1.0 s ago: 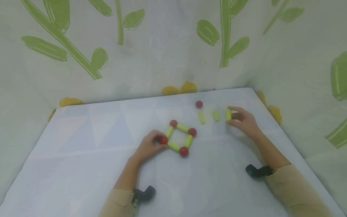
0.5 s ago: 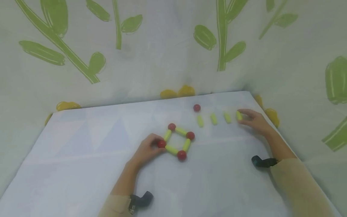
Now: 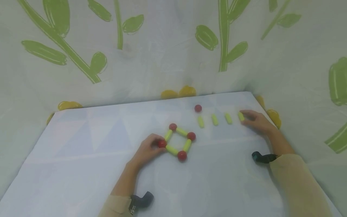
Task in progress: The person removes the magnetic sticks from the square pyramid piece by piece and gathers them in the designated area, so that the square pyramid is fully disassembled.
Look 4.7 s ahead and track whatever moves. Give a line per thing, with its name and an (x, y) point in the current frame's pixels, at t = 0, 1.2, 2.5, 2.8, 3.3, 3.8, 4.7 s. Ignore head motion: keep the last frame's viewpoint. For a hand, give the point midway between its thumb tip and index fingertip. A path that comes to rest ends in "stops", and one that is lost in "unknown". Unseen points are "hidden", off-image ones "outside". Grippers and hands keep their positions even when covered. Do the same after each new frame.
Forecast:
red magnetic ball: (191, 137) (193, 140) (196, 147) (197, 145) (203, 128) (212, 114) (213, 106)
red magnetic ball: (182, 156) (182, 159) (181, 163) stops
yellow-green magnetic stick: (182, 132) (184, 135) (186, 138) stops
yellow-green magnetic stick: (187, 146) (188, 149) (188, 154) stops
right hand: (241, 117) (216, 131) (189, 150) (192, 146) (199, 129) (209, 114) (211, 106)

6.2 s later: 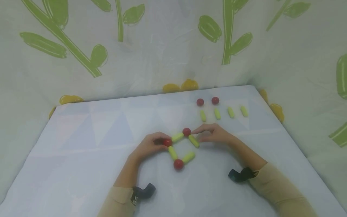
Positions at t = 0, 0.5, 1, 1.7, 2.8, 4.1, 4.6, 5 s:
red magnetic ball: (187, 132) (187, 132) (186, 131) (186, 131) (178, 125) stops
red magnetic ball: (178, 164) (178, 165) (178, 165) (179, 164) (184, 156) stops
yellow-green magnetic stick: (194, 141) (194, 142) (194, 142) (209, 140) stops
yellow-green magnetic stick: (189, 157) (189, 159) (189, 158) (189, 158) (190, 147) (188, 145) (188, 141) (193, 137)
yellow-green magnetic stick: (177, 137) (178, 138) (177, 137) (177, 137) (173, 133) stops
right hand: (195, 136) (191, 145) (193, 147) (207, 143) (197, 144) (185, 145) (184, 142) (191, 137)

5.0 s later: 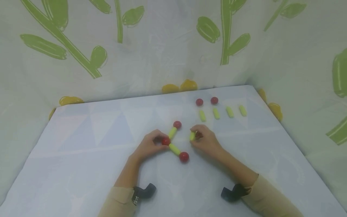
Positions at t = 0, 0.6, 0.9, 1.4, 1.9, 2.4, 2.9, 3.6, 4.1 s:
red magnetic ball: (177, 125) (178, 125) (178, 125) (179, 125) (179, 127) (184, 131) (187, 138) (189, 134) (195, 128)
red magnetic ball: (184, 157) (184, 157) (184, 158) (183, 158) (183, 158) (181, 165) (176, 171) (178, 170) (179, 169)
yellow-green magnetic stick: (192, 136) (208, 133) (218, 130) (225, 135) stops
yellow-green magnetic stick: (172, 133) (173, 133) (173, 134) (173, 134) (173, 134) (176, 138) (178, 142) stops
yellow-green magnetic stick: (175, 149) (175, 149) (175, 150) (175, 149) (174, 150) (174, 154) (171, 159) stops
right hand: (190, 137) (206, 133) (216, 131) (224, 133) (223, 136) (218, 127) (184, 140) (184, 135) (192, 128)

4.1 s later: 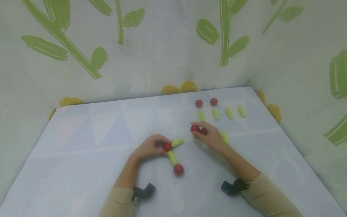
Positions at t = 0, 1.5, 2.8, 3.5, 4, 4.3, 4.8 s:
red magnetic ball: (195, 129) (229, 101) (225, 101) stops
red magnetic ball: (178, 170) (179, 169) (176, 167) (180, 166) (181, 167) (181, 167) (193, 153)
right hand: (192, 129) (229, 99) (223, 109) (183, 162) (176, 171) (176, 170) (189, 154)

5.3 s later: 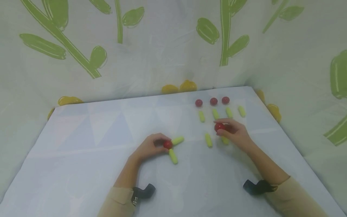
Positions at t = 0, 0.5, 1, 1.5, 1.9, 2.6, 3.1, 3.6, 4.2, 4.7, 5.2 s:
red magnetic ball: (220, 128) (240, 109) (243, 98) (239, 98) stops
yellow-green magnetic stick: (178, 140) (178, 140) (177, 140) (177, 139) (177, 139) (178, 141) (181, 146) (182, 152) (182, 154) (181, 155) (181, 158)
yellow-green magnetic stick: (173, 156) (174, 156) (174, 156) (174, 156) (174, 156) (173, 156) (170, 161) (167, 162) (167, 161) (167, 162) (170, 161)
right hand: (216, 127) (236, 107) (241, 96) (239, 96) (238, 97) (243, 100) (223, 116) (192, 150) (180, 156) (179, 158) (181, 163)

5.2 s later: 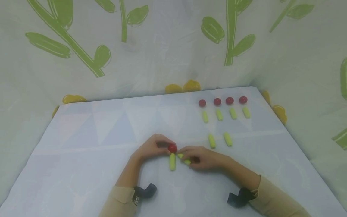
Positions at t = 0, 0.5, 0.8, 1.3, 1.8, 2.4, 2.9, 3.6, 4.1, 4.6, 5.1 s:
yellow-green magnetic stick: (184, 159) (192, 163) (203, 157) (222, 145) (238, 136) (241, 137) stops
yellow-green magnetic stick: (172, 162) (174, 161) (176, 161) (178, 160) stops
right hand: (184, 164) (189, 164) (201, 158) (221, 145) (237, 136) (241, 138) (242, 133) (202, 149) (181, 159) (177, 164) (178, 166)

